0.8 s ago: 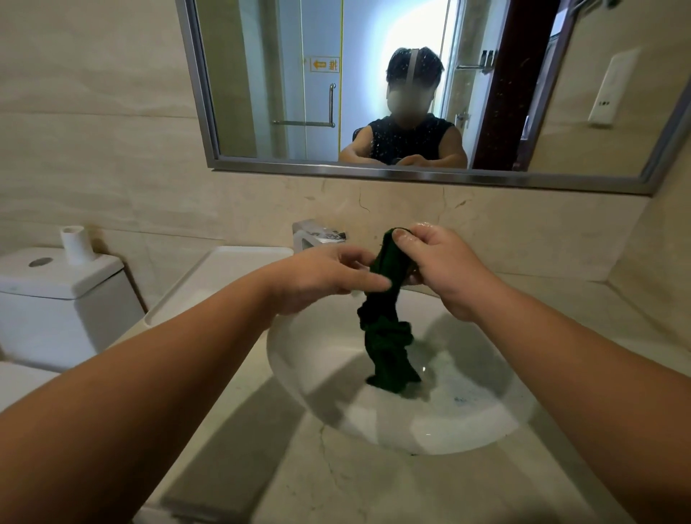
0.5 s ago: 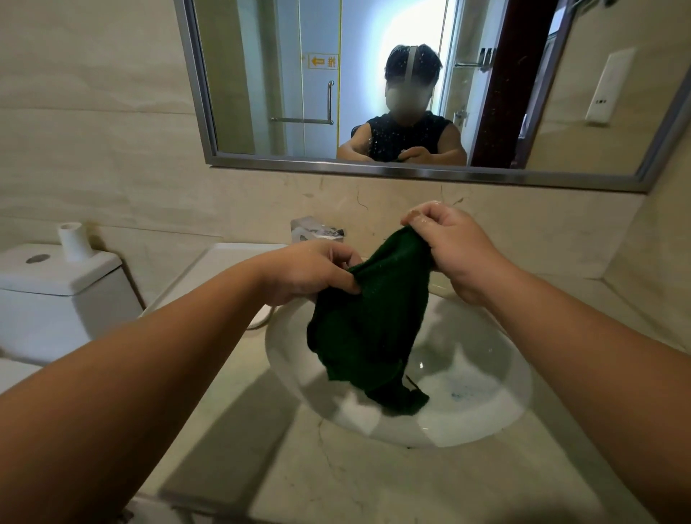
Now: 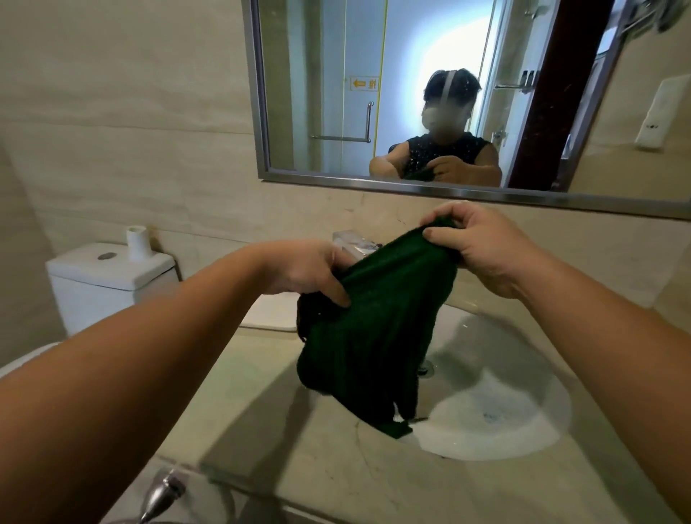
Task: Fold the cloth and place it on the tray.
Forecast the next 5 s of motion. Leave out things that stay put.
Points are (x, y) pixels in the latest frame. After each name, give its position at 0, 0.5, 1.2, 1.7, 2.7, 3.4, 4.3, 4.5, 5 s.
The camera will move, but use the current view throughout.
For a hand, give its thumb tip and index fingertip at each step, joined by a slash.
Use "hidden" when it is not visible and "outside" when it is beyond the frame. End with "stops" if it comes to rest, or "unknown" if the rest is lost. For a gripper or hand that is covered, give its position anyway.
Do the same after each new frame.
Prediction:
dark green cloth: (373, 324) (310, 278) (231, 288) (238, 389) (243, 378) (258, 341) (211, 223) (227, 312) (252, 374)
left hand: (342, 304)/(357, 301) (203, 244)/(216, 246) (127, 228)/(146, 236) (145, 353)/(153, 361) (179, 350)/(186, 340) (244, 278)/(253, 276) (158, 199)/(154, 190) (163, 329)/(175, 318) (188, 360)/(196, 353)
right hand: (426, 236)/(422, 229) (384, 191)/(375, 195) (328, 221)/(320, 225) (311, 333)/(306, 339) (300, 340)/(295, 332) (260, 278)/(260, 249) (272, 186)/(272, 184) (290, 302)/(281, 303) (301, 338)/(298, 344)

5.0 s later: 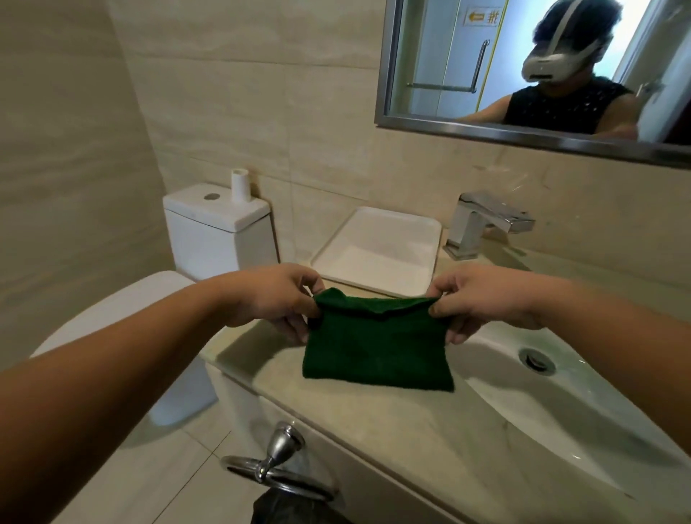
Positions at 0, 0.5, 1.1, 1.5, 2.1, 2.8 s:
dark green cloth: (378, 341) (382, 331) (382, 306) (380, 280) (396, 235) (390, 251)
left hand: (314, 314)/(319, 308) (352, 302)/(343, 279) (323, 242)/(341, 244) (339, 212)/(345, 221) (392, 178)/(391, 194) (358, 233)/(366, 215)
right hand: (435, 312)/(430, 318) (422, 310)/(426, 300) (447, 258)/(435, 266) (445, 230)/(434, 228) (400, 178)/(392, 174) (397, 238)/(404, 236)

